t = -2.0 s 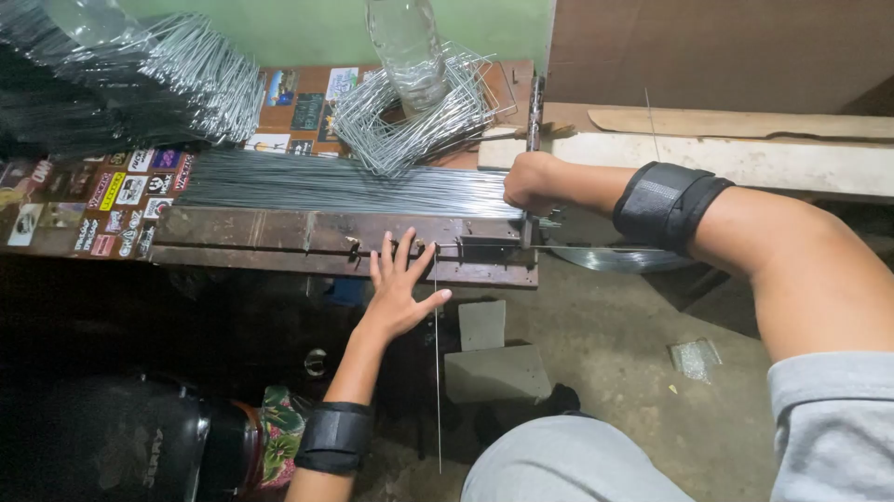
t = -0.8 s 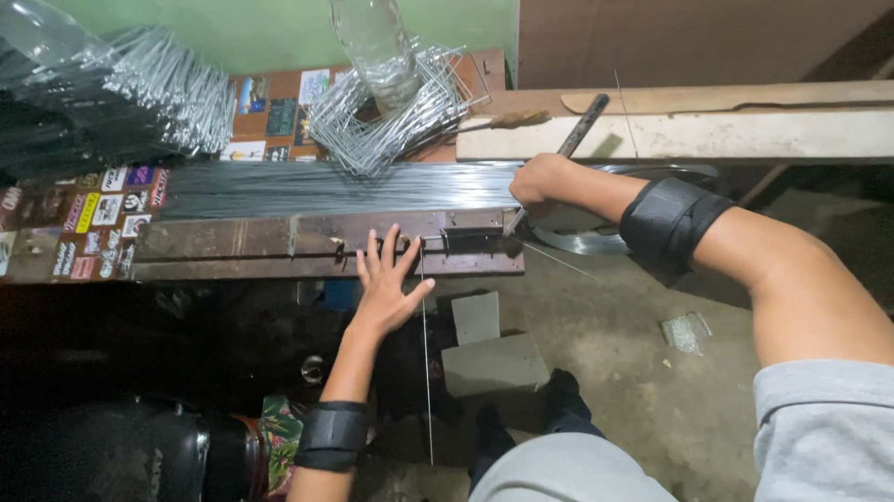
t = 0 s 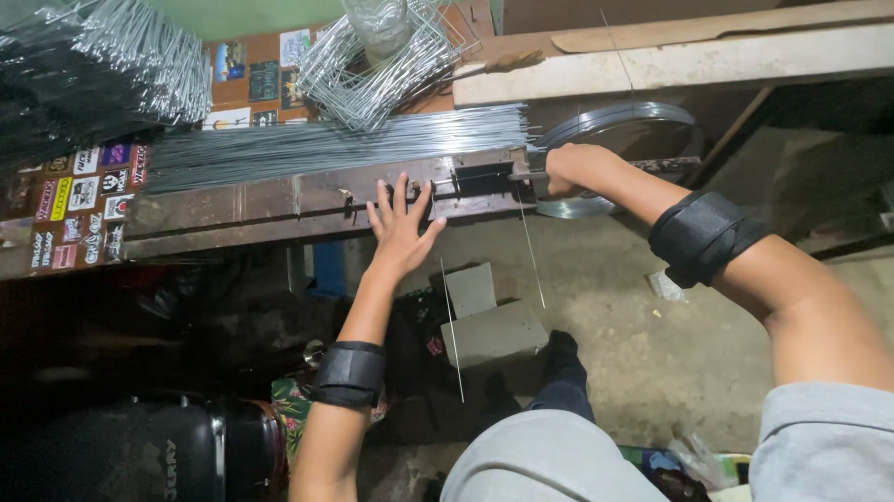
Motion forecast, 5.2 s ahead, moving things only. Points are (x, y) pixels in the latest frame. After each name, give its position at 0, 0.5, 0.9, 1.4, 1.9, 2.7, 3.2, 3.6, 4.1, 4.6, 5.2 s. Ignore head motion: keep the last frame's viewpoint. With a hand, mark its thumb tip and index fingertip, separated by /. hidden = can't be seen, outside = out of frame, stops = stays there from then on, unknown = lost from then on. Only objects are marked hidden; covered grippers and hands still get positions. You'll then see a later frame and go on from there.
dark metal bending bar: (603, 170) (600, 187) (600, 171) (567, 210) (562, 243) (553, 173) (549, 170) (557, 171) (560, 172) (608, 147) (593, 87)
thin bent steel wire: (439, 230) (440, 230) (435, 228) (435, 227) (438, 231) (402, 250) (410, 260) stops
left hand: (443, 223)/(428, 188) (446, 222)/(429, 185) (445, 230)/(425, 186) (451, 236)/(423, 182) (438, 220)/(416, 180) (405, 235)/(396, 221) (410, 242)/(399, 211) (411, 228)/(402, 216) (414, 226)/(401, 205) (425, 242)/(397, 202) (426, 244)/(395, 200)
right hand: (559, 187)/(565, 180) (554, 192)/(561, 188) (557, 184)/(562, 179) (542, 203)/(544, 205) (528, 235)/(521, 237) (540, 182)/(528, 174) (542, 175)/(529, 169) (547, 180)/(535, 177) (542, 180)/(535, 172) (580, 167)/(575, 152) (571, 135)/(580, 134)

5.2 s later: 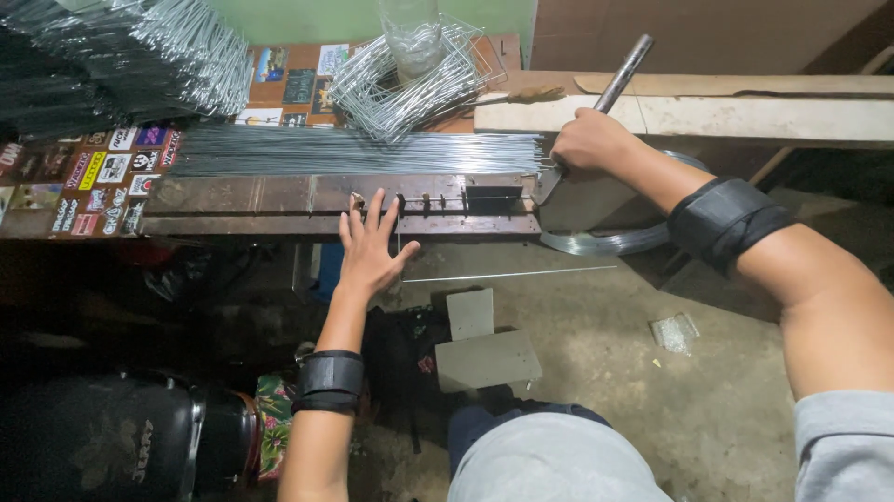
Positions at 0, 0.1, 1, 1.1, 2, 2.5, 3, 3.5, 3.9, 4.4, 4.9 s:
dark metal bending bar: (595, 116) (589, 113) (532, 102) (530, 101) (598, 128) (610, 169) (602, 212) (603, 214) (604, 247) (614, 198) (625, 147)
thin bent steel wire: (401, 262) (401, 263) (400, 254) (401, 253) (402, 260) (400, 262) (399, 259) (400, 263) (404, 265) (396, 240) (442, 244)
left hand: (419, 245)/(396, 200) (419, 245)/(395, 200) (416, 235)/(395, 191) (416, 235)/(395, 189) (417, 238)/(397, 194) (417, 241)/(396, 197) (417, 242)/(394, 195) (415, 242)/(394, 198) (414, 239)/(395, 198) (396, 221)/(400, 204) (388, 207)/(388, 182)
right hand: (571, 159)/(579, 159) (565, 153)/(576, 157) (530, 145)/(535, 143) (536, 146)/(538, 144) (561, 164)/(568, 167) (570, 199)/(575, 193) (561, 214)/(571, 212) (559, 217)/(570, 214) (568, 238)/(558, 234) (583, 217)/(581, 211) (586, 161)/(575, 155)

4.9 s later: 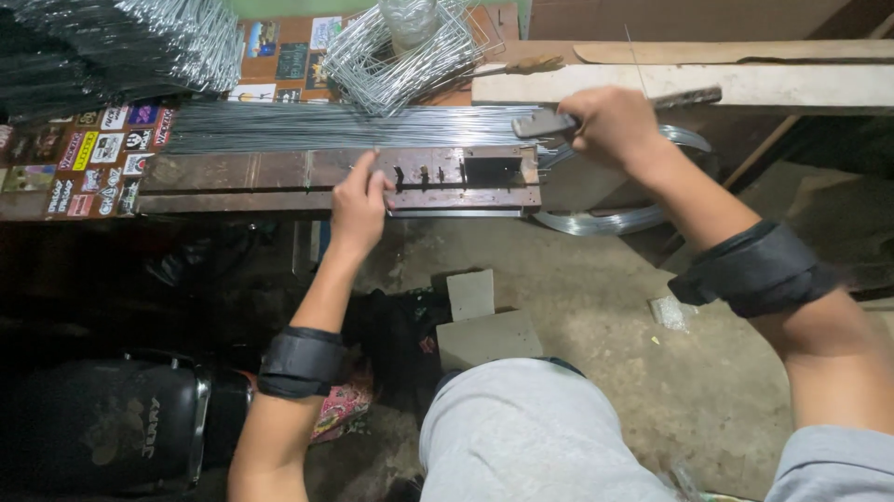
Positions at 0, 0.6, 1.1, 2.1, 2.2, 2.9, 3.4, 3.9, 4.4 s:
dark metal bending bar: (617, 112) (602, 165) (594, 170) (593, 96) (586, 92) (528, 80) (570, 92) (610, 139) (608, 183)
thin bent steel wire: (433, 213) (448, 255) (452, 258) (457, 256) (457, 256) (457, 249) (459, 252) stops
left hand: (379, 174)/(379, 149) (402, 222)/(395, 196) (403, 204)/(396, 182) (418, 220)/(395, 178) stops
right hand: (578, 127)/(567, 121) (563, 173)/(554, 165) (559, 172)/(552, 159) (564, 140)/(573, 137) (560, 140)/(570, 138) (534, 123)/(537, 124) (554, 139)/(558, 133) (570, 172)/(578, 161) (566, 190)/(578, 187)

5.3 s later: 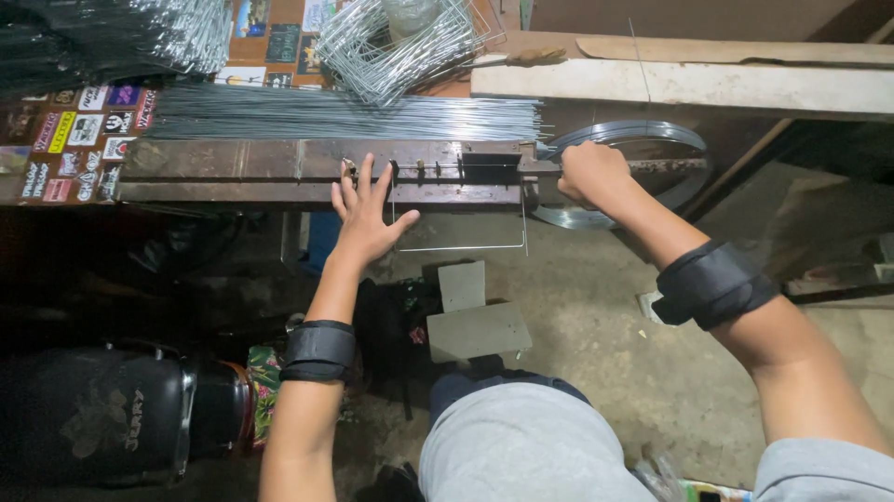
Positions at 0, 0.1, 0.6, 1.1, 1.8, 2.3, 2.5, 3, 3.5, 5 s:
dark metal bending bar: (612, 166) (602, 178) (562, 242) (584, 193) (553, 183) (561, 191) (554, 188) (557, 192) (554, 198) (546, 199)
thin bent steel wire: (458, 247) (459, 247) (461, 244) (472, 198) (485, 290) (485, 293) (484, 293) (480, 295) (478, 304) (472, 301)
left hand: (416, 218)/(388, 167) (416, 216)/(388, 166) (416, 198)/(392, 159) (411, 198)/(423, 174) (449, 257)/(445, 239) (448, 260)/(446, 242) (448, 261)/(444, 242) (448, 258)/(442, 240) (437, 224)/(421, 204) (446, 217)/(431, 180)
right hand: (573, 180)/(582, 178) (573, 180)/(574, 178) (528, 229)/(525, 233) (546, 197)/(535, 178) (524, 164)/(532, 162) (527, 169)/(532, 168) (521, 165)/(531, 165) (528, 170)/(529, 170) (522, 175)/(521, 175) (516, 189)/(525, 172)

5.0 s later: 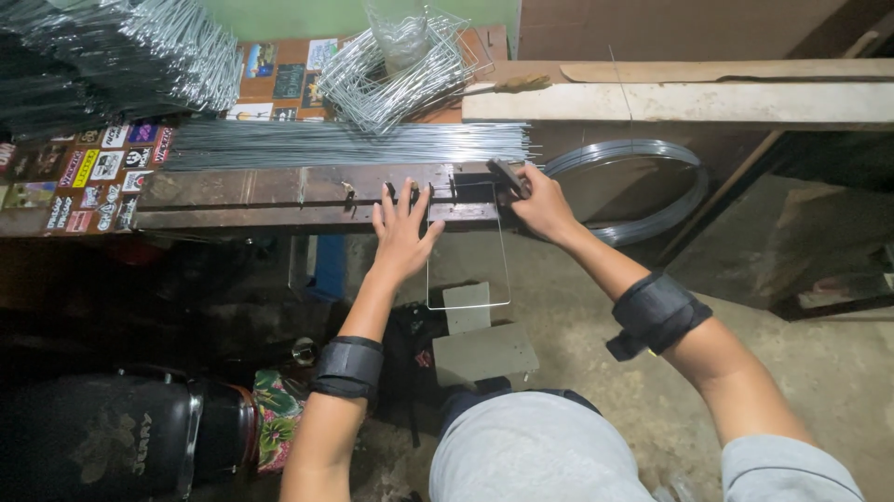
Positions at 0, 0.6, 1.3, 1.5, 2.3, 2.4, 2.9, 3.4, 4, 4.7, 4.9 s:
dark metal bending bar: (536, 205) (568, 198) (564, 108) (544, 98) (541, 101) (546, 106) (592, 164) (583, 213) (568, 247) (549, 248) (574, 225)
thin bent steel wire: (468, 305) (468, 306) (470, 308) (469, 305) (466, 301) (466, 303) (462, 304) (467, 309) (463, 310) (487, 252) (504, 215)
left hand: (441, 225)/(426, 190) (444, 223)/(426, 190) (446, 228)/(430, 188) (446, 227)/(429, 187) (447, 226)/(427, 184) (447, 228)/(427, 185) (446, 231)/(428, 186) (450, 237)/(428, 188) (444, 227)/(423, 191) (440, 190)/(438, 185) (445, 187)/(444, 178)
right hand: (506, 196)/(515, 180) (543, 191)/(536, 184) (556, 153)/(562, 150) (534, 145)/(545, 145) (538, 146)/(539, 143) (541, 152)/(541, 147) (558, 188)/(564, 181) (547, 212)/(555, 209) (540, 235)/(538, 241) (515, 234)/(505, 231) (542, 211)/(531, 207)

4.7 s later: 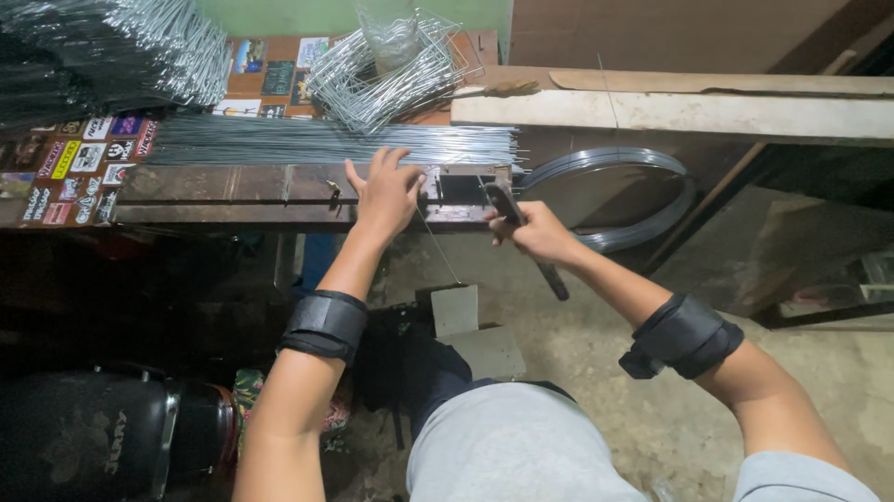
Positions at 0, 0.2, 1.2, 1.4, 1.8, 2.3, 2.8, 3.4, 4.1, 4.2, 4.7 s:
dark metal bending bar: (528, 240) (552, 218) (564, 185) (561, 184) (563, 179) (561, 176) (552, 179) (545, 188) (560, 180) (558, 179) (579, 159)
thin bent steel wire: (468, 244) (484, 207) (492, 211) (497, 212) (500, 215) (499, 221) (482, 217) (480, 244) (457, 220) (459, 214) (405, 18)
left hand: (423, 182)/(421, 177) (427, 178)/(427, 170) (414, 217)/(434, 170) (432, 209)/(439, 176) (425, 204)/(440, 164) (422, 218)/(447, 177) (408, 224)/(431, 169) (403, 248)/(450, 197) (385, 216)/(406, 195) (388, 212)/(405, 194) (326, 59)/(336, 46)
right hand: (494, 226)/(486, 224) (522, 205)/(511, 200) (547, 188)/(527, 183) (543, 187)/(527, 186) (536, 186)/(529, 181) (529, 180)/(523, 176) (536, 186)/(517, 180) (527, 197)/(504, 192) (538, 185)/(523, 176) (542, 185)/(525, 175) (550, 132)/(546, 138)

